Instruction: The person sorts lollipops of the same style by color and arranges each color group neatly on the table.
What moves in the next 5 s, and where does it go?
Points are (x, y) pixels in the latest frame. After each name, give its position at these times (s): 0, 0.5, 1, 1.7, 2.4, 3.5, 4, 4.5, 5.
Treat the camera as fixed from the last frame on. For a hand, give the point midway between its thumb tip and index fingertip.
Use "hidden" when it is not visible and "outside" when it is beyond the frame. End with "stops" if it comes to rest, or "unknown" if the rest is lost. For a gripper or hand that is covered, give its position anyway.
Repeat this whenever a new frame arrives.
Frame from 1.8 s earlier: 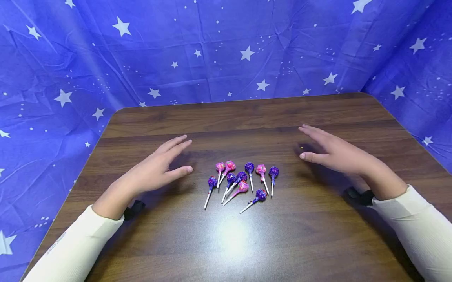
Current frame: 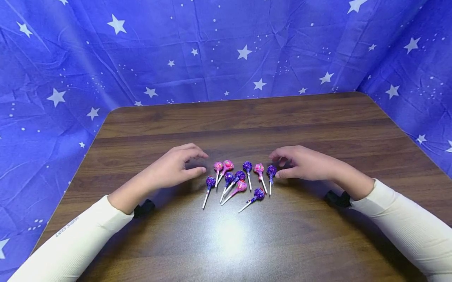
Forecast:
purple lollipop: (271, 175) (271, 175) (271, 174) (272, 174) (261, 140) (228, 118) (220, 124) (214, 126) (213, 126)
left hand: (206, 165) (210, 173) (212, 183) stops
right hand: (273, 169) (271, 172) (271, 174) (274, 170) (262, 138) (228, 114) (221, 120) (215, 123) (215, 122)

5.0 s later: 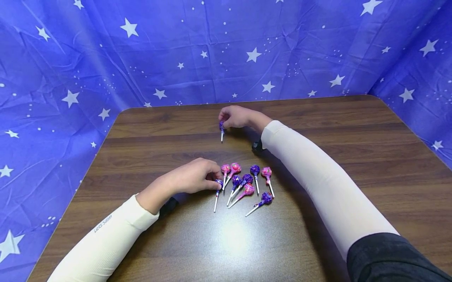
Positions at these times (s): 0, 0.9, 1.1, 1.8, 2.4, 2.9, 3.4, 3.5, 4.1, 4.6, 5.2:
purple lollipop: (219, 188) (219, 188) (219, 189) (219, 189) (219, 189) (215, 164) (231, 128) (233, 126) (233, 125) (233, 129) (236, 128)
left hand: (220, 187) (220, 187) (220, 187) (220, 187) (220, 187) (216, 162) (232, 125) stops
right hand: (223, 124) (244, 142) (252, 150) (267, 173) stops

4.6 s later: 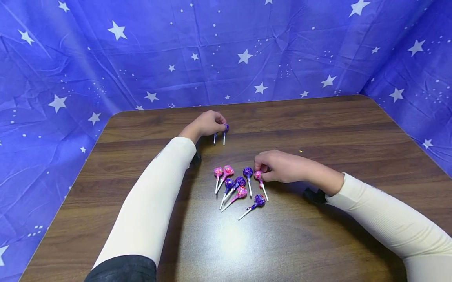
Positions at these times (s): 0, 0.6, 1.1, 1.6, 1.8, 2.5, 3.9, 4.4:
pink lollipop: (260, 179) (260, 179) (260, 179) (259, 179) (260, 180) (258, 181) (213, 149) (212, 150)
left hand: (225, 127) (224, 126) (224, 123) (221, 168) (221, 173) (220, 174) (220, 179) (220, 179)
right hand: (260, 177) (260, 177) (260, 177) (260, 177) (260, 177) (260, 177) (215, 145) (214, 147)

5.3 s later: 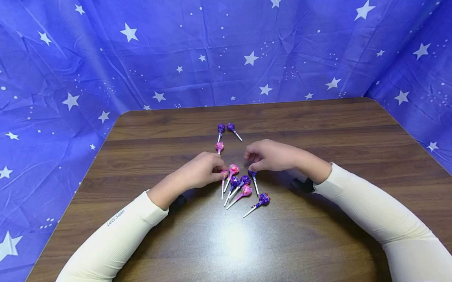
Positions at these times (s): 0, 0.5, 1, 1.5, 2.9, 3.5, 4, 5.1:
pink lollipop: (224, 177) (225, 177) (226, 172) (235, 143) stops
purple lollipop: (254, 176) (254, 176) (254, 175) (255, 175) (254, 175) (255, 176) (254, 175) (247, 130)
left hand: (225, 177) (226, 177) (227, 170) (236, 142) (236, 144) (235, 153) (236, 171) (236, 172)
right hand: (248, 166) (252, 175) (253, 175) (253, 174) (253, 175) (253, 174) (253, 174) (247, 128)

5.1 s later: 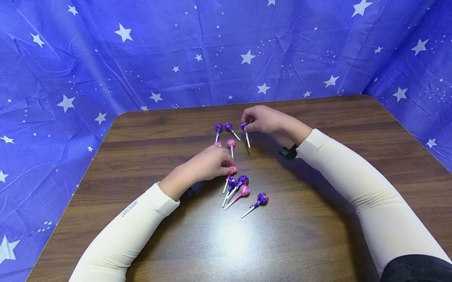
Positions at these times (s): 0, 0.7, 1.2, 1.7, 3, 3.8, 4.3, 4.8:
purple lollipop: (245, 130) (238, 127) stops
right hand: (244, 127) (238, 125) (235, 125) (237, 124) (237, 123) (259, 186) (261, 201) (264, 203)

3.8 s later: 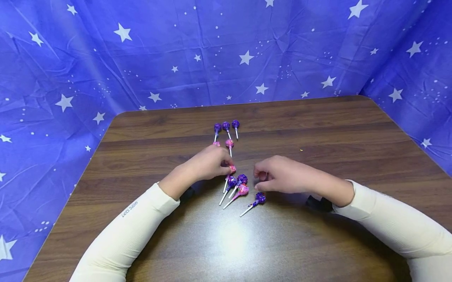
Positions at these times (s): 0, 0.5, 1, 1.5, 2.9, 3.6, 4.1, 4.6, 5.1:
pink lollipop: (231, 172) (231, 171) (231, 172) (239, 147) stops
purple lollipop: (258, 201) (258, 202) (263, 203) (263, 204) (262, 203) (262, 203) (260, 197) (248, 138) (245, 125)
left hand: (233, 171) (233, 172) (233, 171) (240, 145) (241, 143) (236, 181) (234, 184) stops
right hand: (257, 185) (260, 199) (262, 201) (263, 201) (262, 201) (261, 201) (259, 193) (248, 135) (246, 122)

